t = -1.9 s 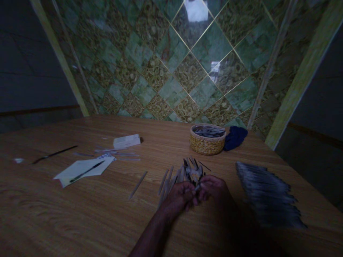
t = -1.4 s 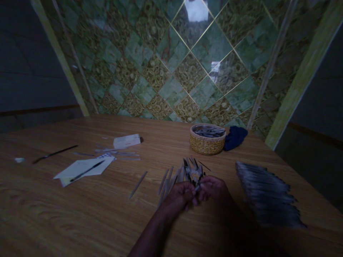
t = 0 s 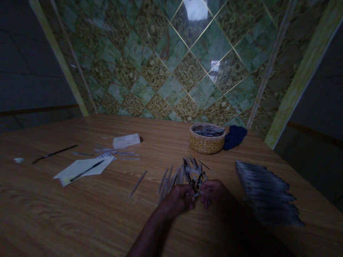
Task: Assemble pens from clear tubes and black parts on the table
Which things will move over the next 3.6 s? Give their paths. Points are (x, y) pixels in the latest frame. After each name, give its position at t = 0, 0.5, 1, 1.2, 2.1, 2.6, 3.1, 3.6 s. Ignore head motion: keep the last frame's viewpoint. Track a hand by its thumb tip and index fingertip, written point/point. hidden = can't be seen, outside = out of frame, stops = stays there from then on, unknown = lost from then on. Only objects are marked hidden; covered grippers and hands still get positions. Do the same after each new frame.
right hand: (198, 191)/(201, 195) (199, 188)/(201, 196) (199, 186)/(204, 198) (199, 185)/(204, 199) (199, 187)/(202, 194) (201, 183)/(203, 194) stops

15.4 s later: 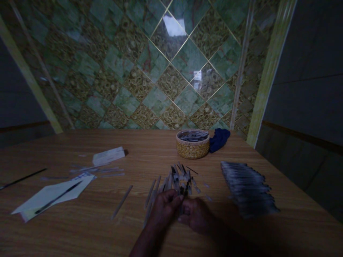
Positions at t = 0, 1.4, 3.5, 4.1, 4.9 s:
clear pen tube: (181, 205) (180, 214) (166, 189) (170, 190) (175, 197)
left hand: (182, 196)/(175, 206) (182, 197)/(176, 208) (158, 191)/(160, 195) (165, 206)/(166, 208) (167, 212)/(168, 212)

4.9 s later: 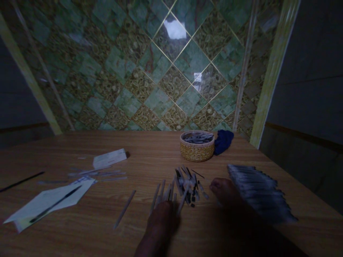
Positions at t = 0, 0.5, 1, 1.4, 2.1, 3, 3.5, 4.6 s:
clear pen tube: (182, 203) (179, 206) (175, 209) (178, 202) (182, 200) (188, 208) (188, 217) (187, 204)
thin black ink refill: (198, 174) (196, 174) (197, 175) (199, 177) (203, 181) (201, 189) (202, 193) hidden
right hand: (213, 186)/(212, 190) (202, 173)/(200, 172) unknown

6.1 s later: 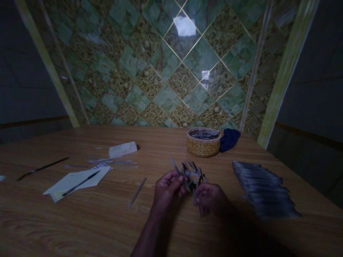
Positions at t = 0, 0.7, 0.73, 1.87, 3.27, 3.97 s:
clear pen tube: (180, 175) (190, 185) (190, 185) (195, 198) (195, 195) (186, 191)
left hand: (185, 177)/(182, 177) (194, 182)/(191, 183) (194, 182)/(192, 184) (199, 196)/(194, 199) (199, 204)/(198, 208) (190, 188)/(186, 193)
right hand: (196, 200)/(196, 197) (195, 203)/(194, 201) (195, 203)/(194, 201) (196, 207)/(195, 209) (197, 195)/(199, 202) (213, 178)/(212, 182)

